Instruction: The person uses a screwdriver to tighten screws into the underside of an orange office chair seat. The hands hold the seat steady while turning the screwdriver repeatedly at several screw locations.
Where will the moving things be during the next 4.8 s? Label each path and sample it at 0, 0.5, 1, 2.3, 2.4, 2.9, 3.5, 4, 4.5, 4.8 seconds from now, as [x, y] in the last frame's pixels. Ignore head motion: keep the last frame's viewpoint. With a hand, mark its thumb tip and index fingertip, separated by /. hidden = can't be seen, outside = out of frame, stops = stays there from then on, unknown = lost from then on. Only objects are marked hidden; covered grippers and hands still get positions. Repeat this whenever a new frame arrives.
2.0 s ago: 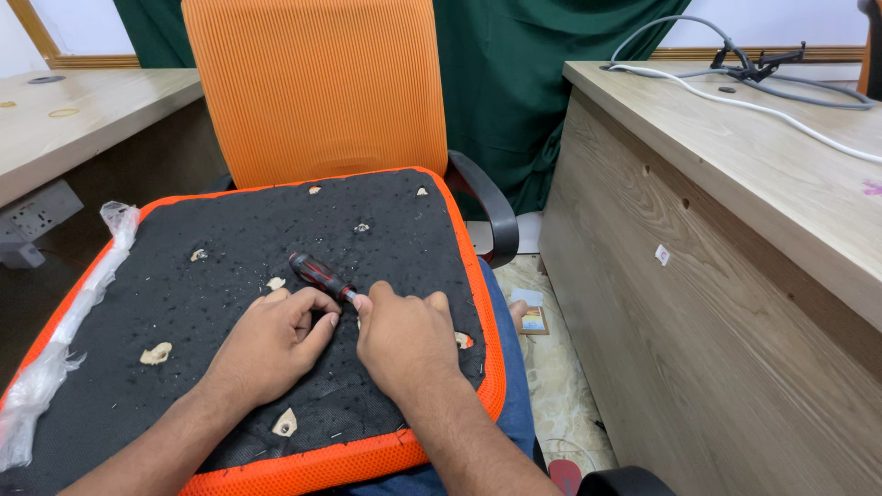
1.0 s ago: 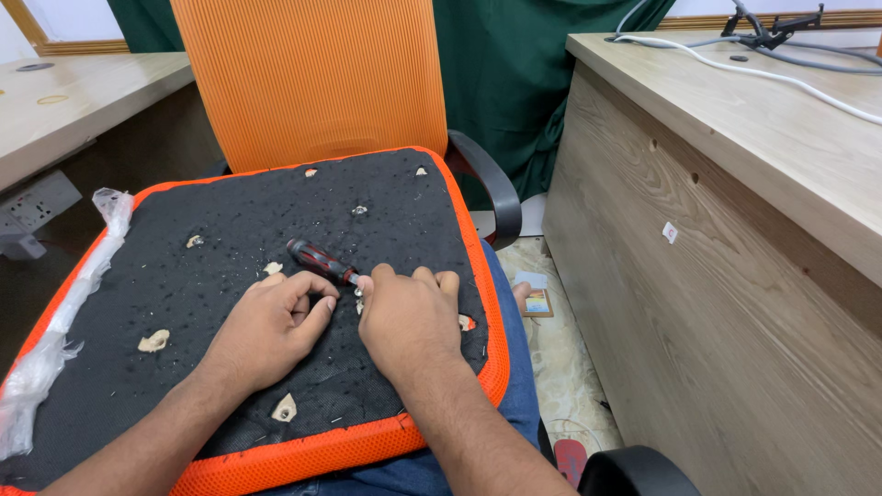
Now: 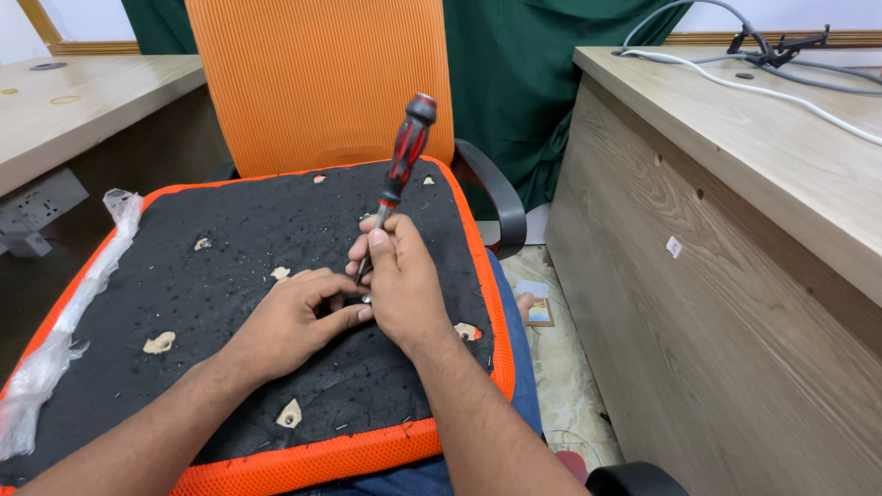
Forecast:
red and black screwdriver: [390, 197] [383, 212] [370, 219] [364, 233] [374, 233] [367, 231] [364, 232] [375, 220] [383, 196] [378, 207]
black bolt: hidden hidden hidden hidden hidden [220, 237] [234, 279] [246, 313] hidden hidden
left hand: [367, 316]/[367, 299] [358, 312]/[360, 306] [356, 310]/[350, 312] [352, 317]/[338, 315] [347, 324]/[334, 321] [276, 302]/[234, 258] [281, 279]/[255, 247] [279, 267]/[269, 237] [365, 295]/[361, 250] [363, 314]/[364, 272]
right hand: [376, 234]/[362, 231] [375, 245]/[366, 242] [360, 261]/[361, 251] [359, 263]/[362, 254] [367, 260]/[368, 255] [363, 257]/[361, 256] [363, 259]/[359, 257] [367, 255]/[366, 252] [368, 222]/[366, 217] [364, 240]/[363, 234]

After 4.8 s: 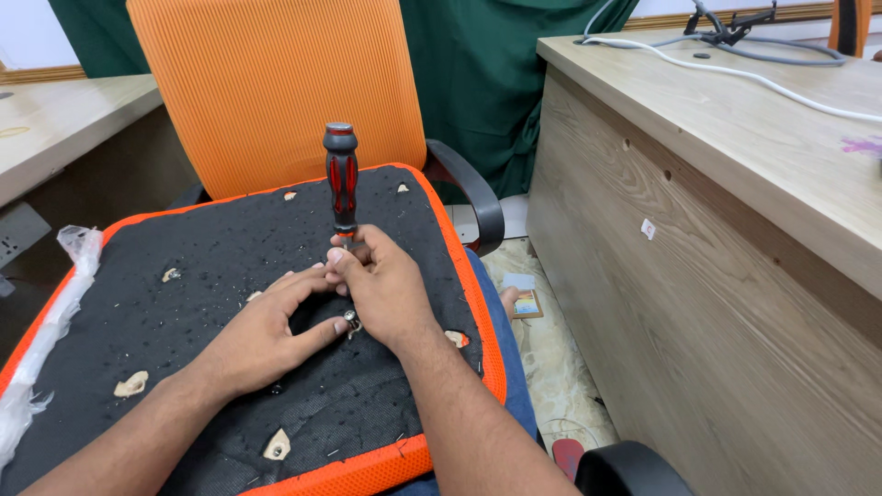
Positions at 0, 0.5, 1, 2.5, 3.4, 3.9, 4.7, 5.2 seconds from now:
left hand: [340, 329]/[338, 286] [347, 328]/[343, 318] [341, 328]/[348, 312] [344, 331]/[349, 315] [337, 326]/[341, 314] stops
right hand: [333, 254]/[332, 248] [331, 267]/[331, 253] [329, 268]/[330, 250] [323, 271]/[329, 250] [335, 273]/[327, 264] [341, 272]/[328, 258] [336, 275]/[342, 277] [332, 278]/[333, 272]

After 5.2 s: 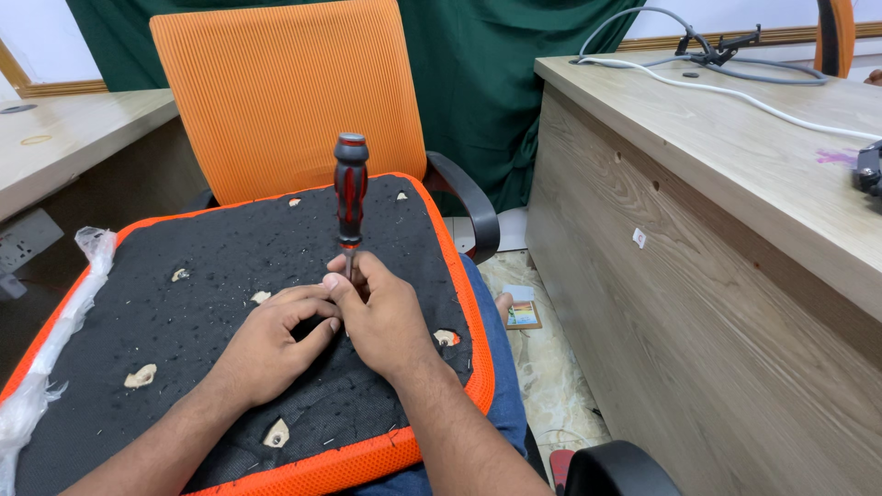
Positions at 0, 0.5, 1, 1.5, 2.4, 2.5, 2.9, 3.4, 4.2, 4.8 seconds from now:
red and black screwdriver: [350, 231] [327, 230] [350, 227] [333, 230] [341, 236] [343, 235] [340, 235] [335, 234] [335, 235] [345, 236]

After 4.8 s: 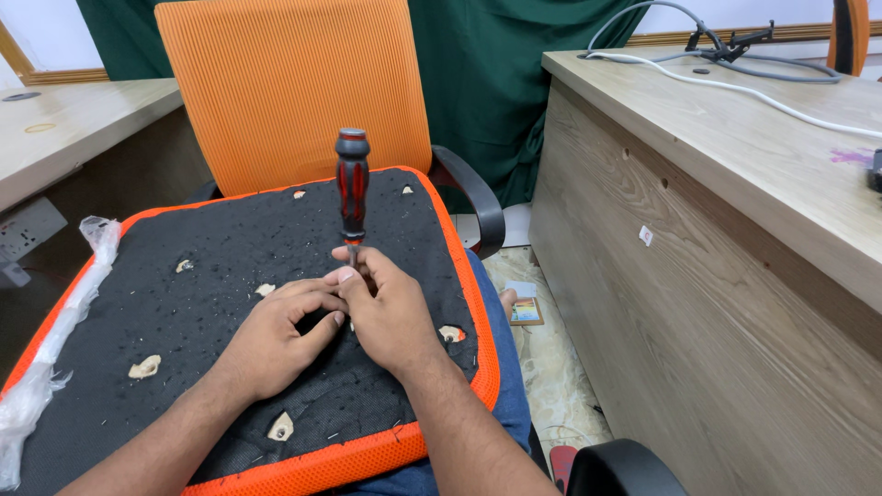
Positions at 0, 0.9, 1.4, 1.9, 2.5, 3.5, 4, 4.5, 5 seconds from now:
red and black screwdriver: [353, 227] [351, 232] [344, 231] [346, 237] [326, 239] [350, 232] [360, 233] [347, 230] [348, 228]
right hand: [346, 273]/[336, 259] [345, 267]/[331, 261] [342, 270]/[335, 262] [341, 276]/[336, 276] [335, 274]/[324, 268] [342, 273]/[343, 277] [349, 268]/[339, 255] [344, 271]/[341, 267] [341, 278]/[346, 271]

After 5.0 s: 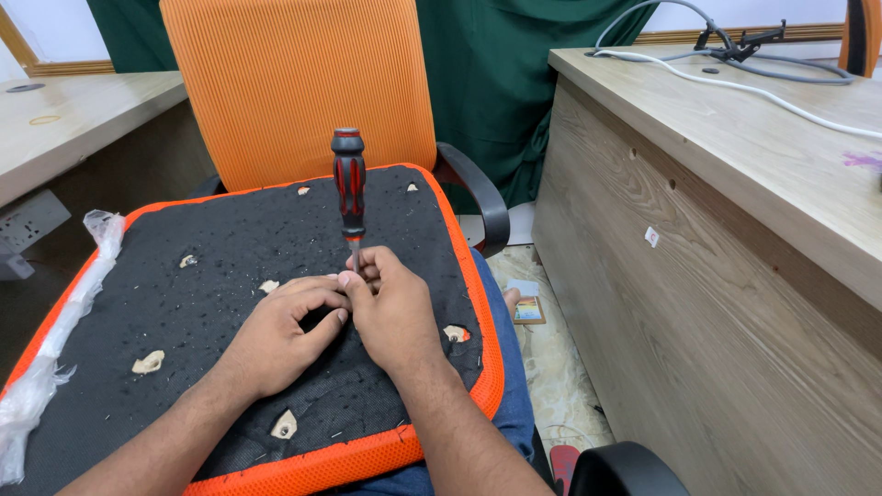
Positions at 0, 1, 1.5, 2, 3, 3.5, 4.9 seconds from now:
red and black screwdriver: [353, 226] [347, 236] [353, 232] [354, 235] [340, 233] [334, 232] [353, 235]

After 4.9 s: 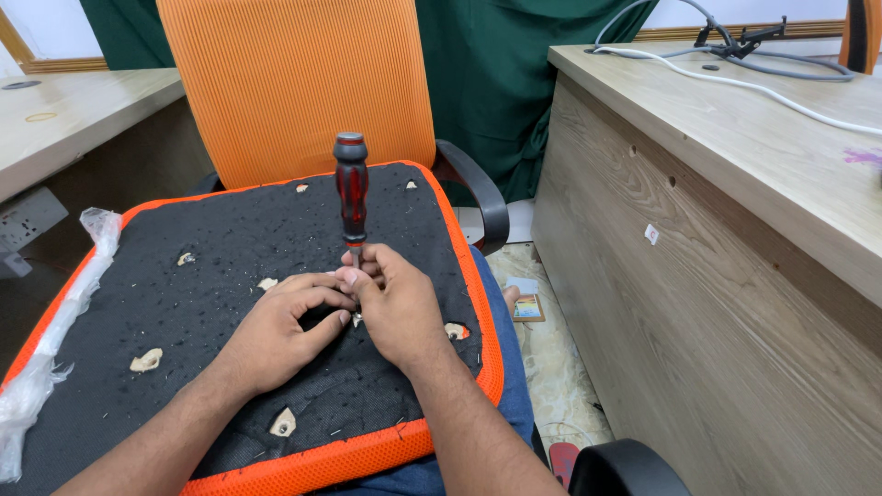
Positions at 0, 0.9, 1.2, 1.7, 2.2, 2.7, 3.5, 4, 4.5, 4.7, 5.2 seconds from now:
red and black screwdriver: [354, 231] [352, 236] [383, 235] [377, 230] [364, 230] [347, 234] [340, 235] [332, 231] [355, 232] [367, 242] [373, 239]
right hand: [350, 269]/[344, 259] [348, 268]/[337, 262] [357, 270]/[360, 267] [365, 263]/[354, 251] [356, 266]/[347, 253] [351, 267]/[340, 259] [342, 274]/[351, 255] [328, 238]/[321, 218] [321, 224]/[344, 206] [318, 208]/[347, 237] [353, 186]/[349, 232]

